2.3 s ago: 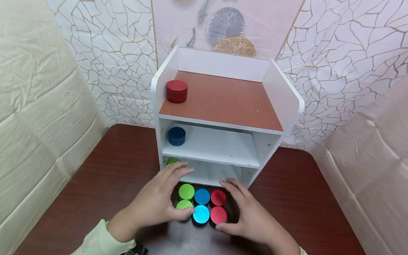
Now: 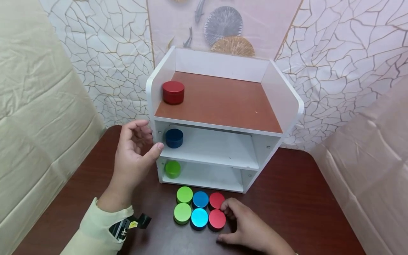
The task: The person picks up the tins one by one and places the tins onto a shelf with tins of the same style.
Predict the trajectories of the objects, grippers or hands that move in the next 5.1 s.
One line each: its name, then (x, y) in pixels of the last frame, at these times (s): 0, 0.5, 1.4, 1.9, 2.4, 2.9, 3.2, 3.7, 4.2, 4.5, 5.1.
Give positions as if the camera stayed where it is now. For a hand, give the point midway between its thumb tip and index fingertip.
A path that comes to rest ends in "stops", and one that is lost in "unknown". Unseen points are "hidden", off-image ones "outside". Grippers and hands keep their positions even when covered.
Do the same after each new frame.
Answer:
red round tin: (217, 220) (217, 220) (216, 220) (218, 221) (219, 222) (219, 221) (218, 222) (216, 224) (216, 223) (215, 220) (221, 205)
right hand: (222, 223) (221, 222) (219, 219) (222, 220) (223, 220) (223, 219) (220, 221) (219, 222) (218, 222) (217, 219) (224, 206)

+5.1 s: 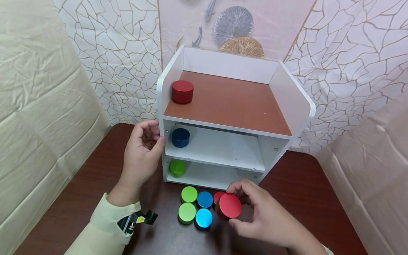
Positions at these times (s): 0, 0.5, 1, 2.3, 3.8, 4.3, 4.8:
red round tin: (229, 207) (233, 194) (237, 176) (238, 118) (226, 101) stops
right hand: (232, 207) (237, 195) (241, 176) (242, 116) (231, 99) (231, 99) (235, 91)

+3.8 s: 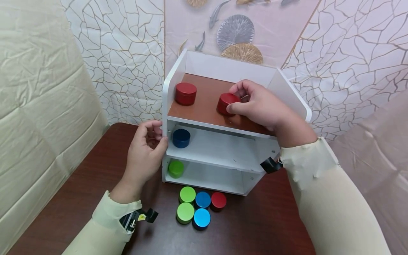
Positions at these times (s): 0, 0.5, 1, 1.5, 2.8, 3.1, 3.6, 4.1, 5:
right hand: (232, 102) (232, 102) (237, 95) (243, 99) (251, 150) (247, 162) (237, 175) (233, 181) (226, 189)

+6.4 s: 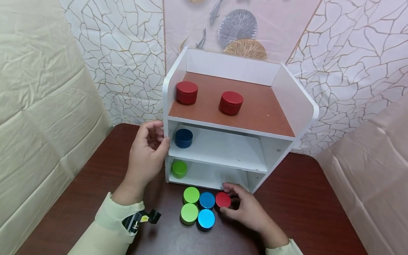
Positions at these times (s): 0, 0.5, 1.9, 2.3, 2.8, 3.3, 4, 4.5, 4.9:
red round tin: (222, 202) (222, 202) (229, 195) (239, 186) (253, 173) (266, 155) (272, 129) (266, 111) (264, 107)
right hand: (224, 196) (223, 200) (229, 194) (238, 185) (253, 170) (265, 151) (271, 124) (266, 104) (264, 98)

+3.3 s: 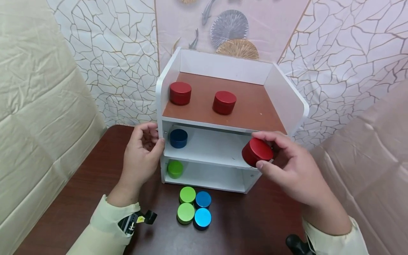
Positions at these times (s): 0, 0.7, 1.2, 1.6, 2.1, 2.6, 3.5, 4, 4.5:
red round tin: (258, 153) (263, 127) (258, 110) (256, 106) stops
right hand: (258, 149) (263, 123) (258, 103) (256, 97) (256, 96) (255, 98) (256, 98) (258, 126) (232, 170)

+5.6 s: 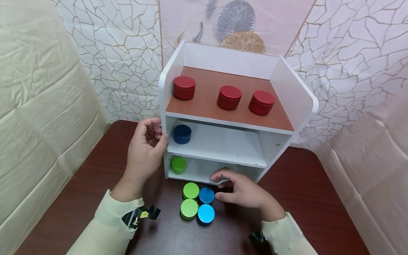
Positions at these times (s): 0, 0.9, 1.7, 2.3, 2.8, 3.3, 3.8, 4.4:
blue round tin: (207, 196) (207, 196) (208, 195) (210, 194) (213, 190) (217, 182) (223, 164) (220, 150)
right hand: (217, 187) (212, 193) (211, 194) (214, 192) (217, 188) (221, 180) (226, 164) (225, 151)

